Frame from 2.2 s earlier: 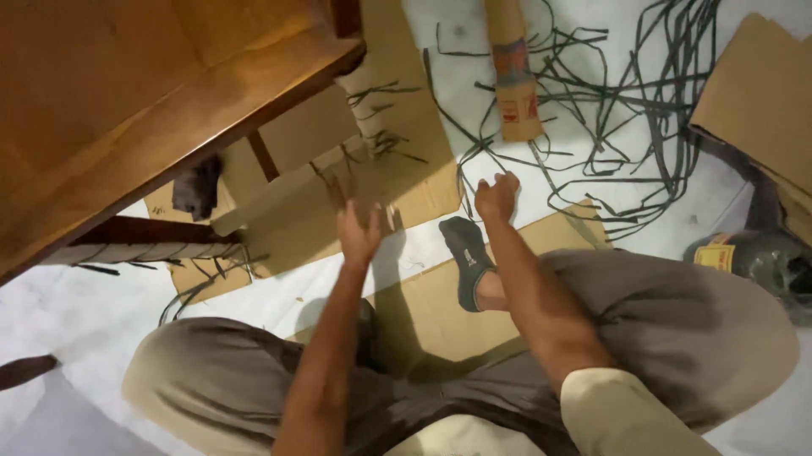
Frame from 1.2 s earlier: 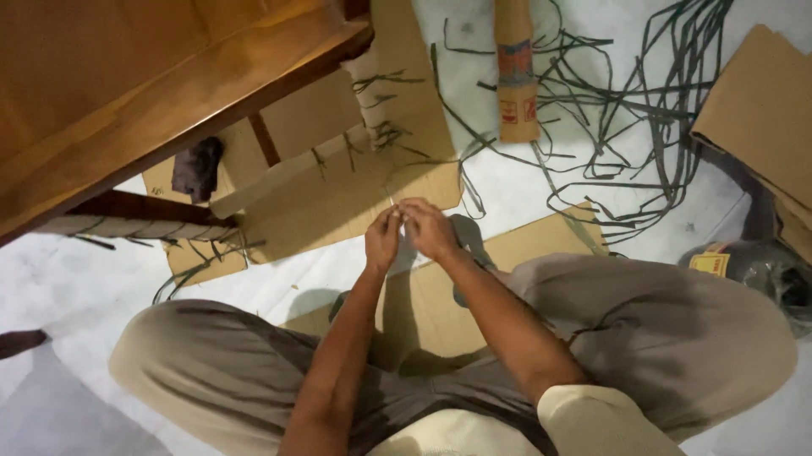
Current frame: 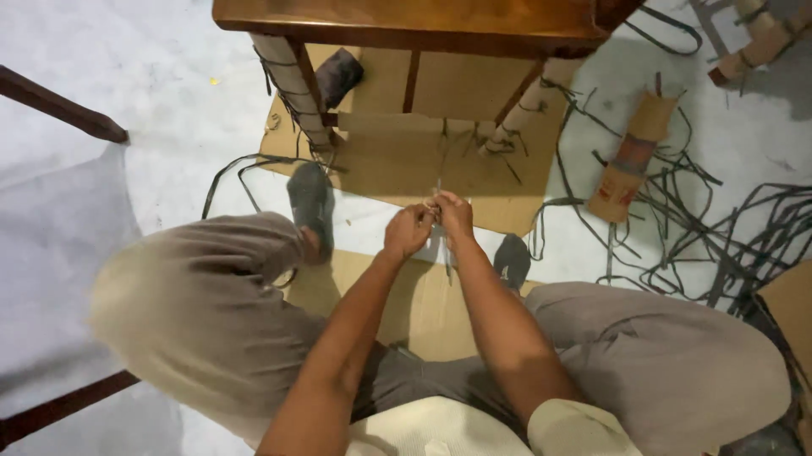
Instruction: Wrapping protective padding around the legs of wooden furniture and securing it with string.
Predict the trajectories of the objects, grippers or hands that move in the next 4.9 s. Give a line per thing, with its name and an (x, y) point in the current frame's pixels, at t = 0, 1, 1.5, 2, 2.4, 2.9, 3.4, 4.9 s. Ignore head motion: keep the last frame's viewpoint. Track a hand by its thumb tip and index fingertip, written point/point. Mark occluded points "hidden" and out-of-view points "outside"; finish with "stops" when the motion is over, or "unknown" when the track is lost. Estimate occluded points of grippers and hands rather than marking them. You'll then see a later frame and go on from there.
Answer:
short dark green string: (439, 222) (431, 198) (426, 181) (421, 153) (421, 152) (431, 132) (435, 128) (426, 144)
left hand: (430, 212)/(429, 218) (432, 138)/(430, 125) (427, 126)/(426, 126) (422, 122)/(423, 118) (421, 130)/(423, 126) (422, 134)/(424, 130) (431, 138)/(435, 135) (423, 130)/(429, 124)
right hand: (436, 195)/(435, 193) (436, 172)/(429, 174) (437, 162)/(431, 162) (424, 176)/(419, 171) (427, 171)/(421, 169) (440, 118)/(444, 132) (443, 116)/(440, 127) (419, 160)/(430, 146)

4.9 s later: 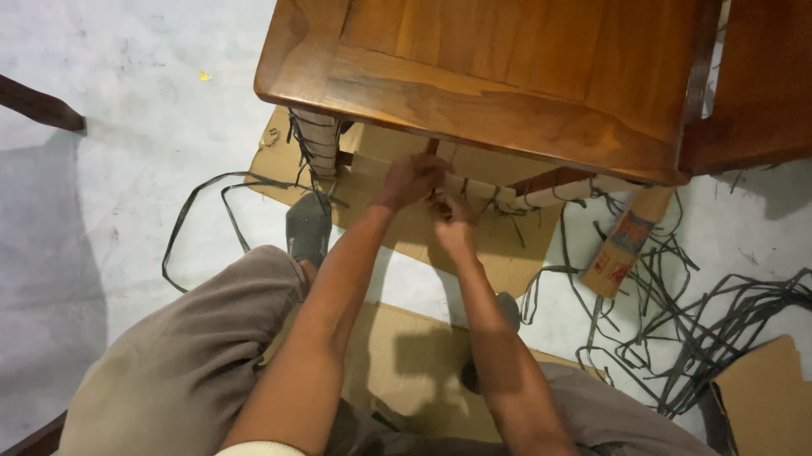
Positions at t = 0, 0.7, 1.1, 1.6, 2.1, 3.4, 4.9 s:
short dark green string: (439, 189) (447, 184) (455, 183) (446, 179) (452, 183) (434, 184) (445, 172)
left hand: (439, 174)/(446, 168) (440, 180)/(446, 178) (443, 184)/(439, 180) (444, 183)/(444, 176) (452, 181)/(447, 179) (422, 143)/(421, 144) (439, 177)/(441, 172)
right hand: (426, 202)/(440, 189) (438, 189)/(447, 188) (457, 181)/(460, 192) (450, 188)/(447, 193) (459, 181)/(457, 188) (436, 222)/(439, 208) (446, 181)/(448, 186)

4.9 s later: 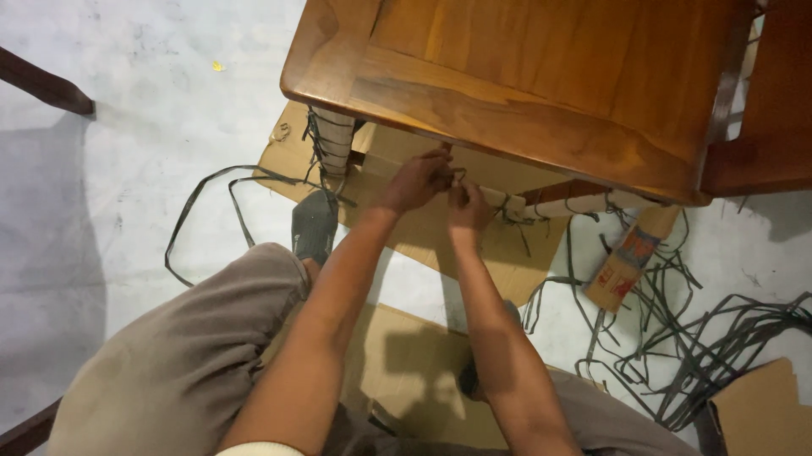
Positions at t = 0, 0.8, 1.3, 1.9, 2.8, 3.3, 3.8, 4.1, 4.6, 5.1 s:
short dark green string: (454, 175) (450, 183) (447, 182) (448, 180) (449, 185) (449, 195) (483, 192) stops
left hand: (448, 180)/(450, 175) (445, 178)/(448, 173) (444, 178)/(450, 175) (443, 180)/(446, 177) (439, 172)/(448, 170) (439, 172)/(443, 168) (443, 173)/(446, 162) (442, 191)/(438, 163) (455, 291)/(481, 268) (431, 298)/(451, 275)
right hand: (454, 184)/(456, 189) (447, 187)/(454, 191) (451, 187)/(452, 193) (449, 184)/(449, 189) (448, 204)/(449, 192) (436, 228)/(434, 212) (439, 259)/(439, 256) (460, 262)/(457, 258) (522, 281)/(524, 283) (531, 294)/(539, 294)

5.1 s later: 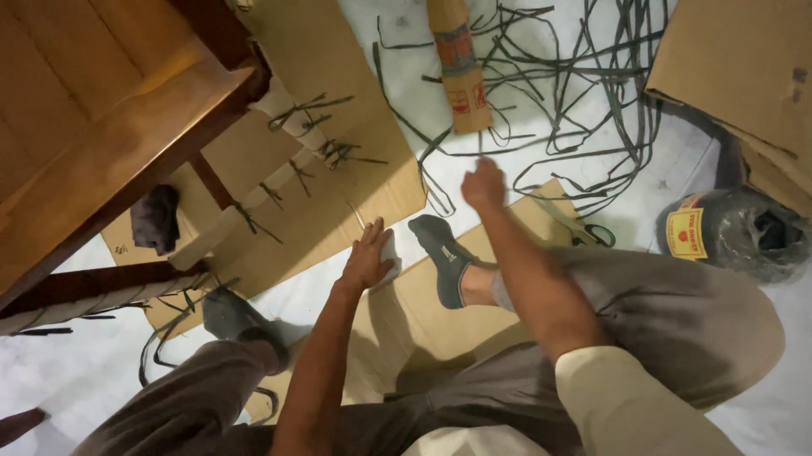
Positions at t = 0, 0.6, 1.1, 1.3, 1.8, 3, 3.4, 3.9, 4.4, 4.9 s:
long thin dark green string: (476, 153) (490, 135) (427, 165) (393, 187) (367, 204) (375, 196) (369, 204) (362, 205) (326, 233) (349, 247)
left hand: (392, 264)/(391, 231) (394, 263)/(392, 229) (395, 256)/(392, 228) (374, 227)/(382, 223) (364, 213)/(367, 214) (360, 208)/(360, 199) (368, 222)/(370, 215) (360, 217)/(361, 215) (261, 201)/(244, 185) (279, 195)/(264, 180)
right hand: (469, 174)/(480, 165) (487, 153)/(484, 145) (408, 192)/(401, 182) (378, 220)/(364, 213) (374, 238)/(363, 238) (396, 158)/(400, 151) (358, 151)/(353, 155) (345, 154)/(337, 161) (293, 196)/(290, 190) (324, 231)/(324, 229)

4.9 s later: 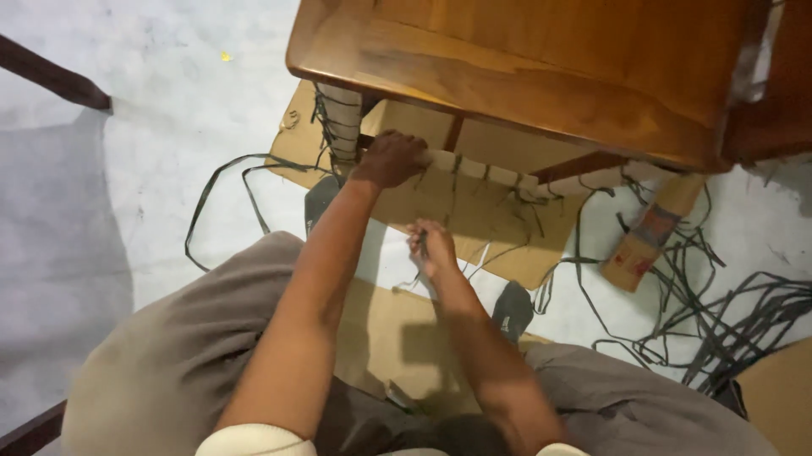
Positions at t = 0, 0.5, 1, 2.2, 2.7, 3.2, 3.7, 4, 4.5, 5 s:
long thin dark green string: (420, 251) (410, 237) (427, 214) (450, 193) (432, 180) (429, 177) stops
left hand: (421, 170)/(422, 148) (432, 158)/(422, 153) (427, 154)/(419, 156) (435, 154)/(437, 154) (430, 150)/(426, 145) stops
right hand: (419, 224)/(420, 223) (410, 231)/(414, 232) (430, 173)/(425, 180) (443, 129)/(442, 137) (439, 150)/(438, 151) (430, 176)/(432, 172) (426, 175)/(424, 179) (427, 179)/(423, 182) (425, 185)/(423, 190) (425, 202)/(430, 191)

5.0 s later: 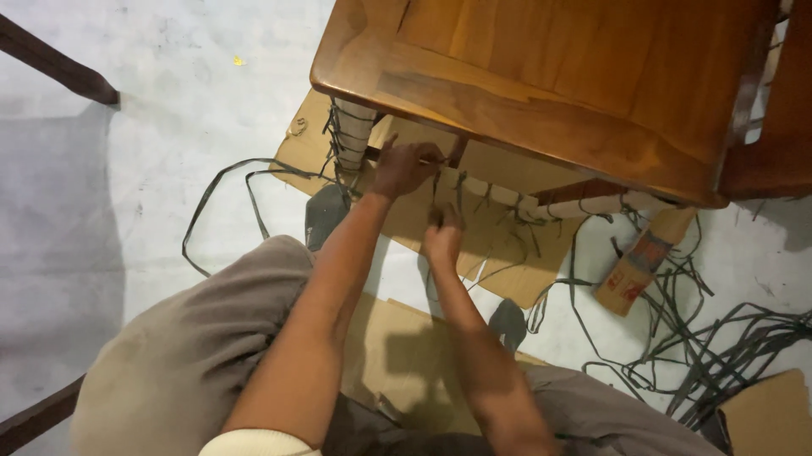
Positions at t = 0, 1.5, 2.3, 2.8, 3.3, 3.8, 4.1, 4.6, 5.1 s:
right hand: (431, 219)/(436, 209) (446, 178)/(448, 178) (452, 173)/(447, 182) (445, 176)/(443, 178) (439, 197)/(437, 192) (448, 188)/(448, 188) (443, 180)/(442, 177) (442, 177)/(439, 185) (445, 179)/(443, 184)

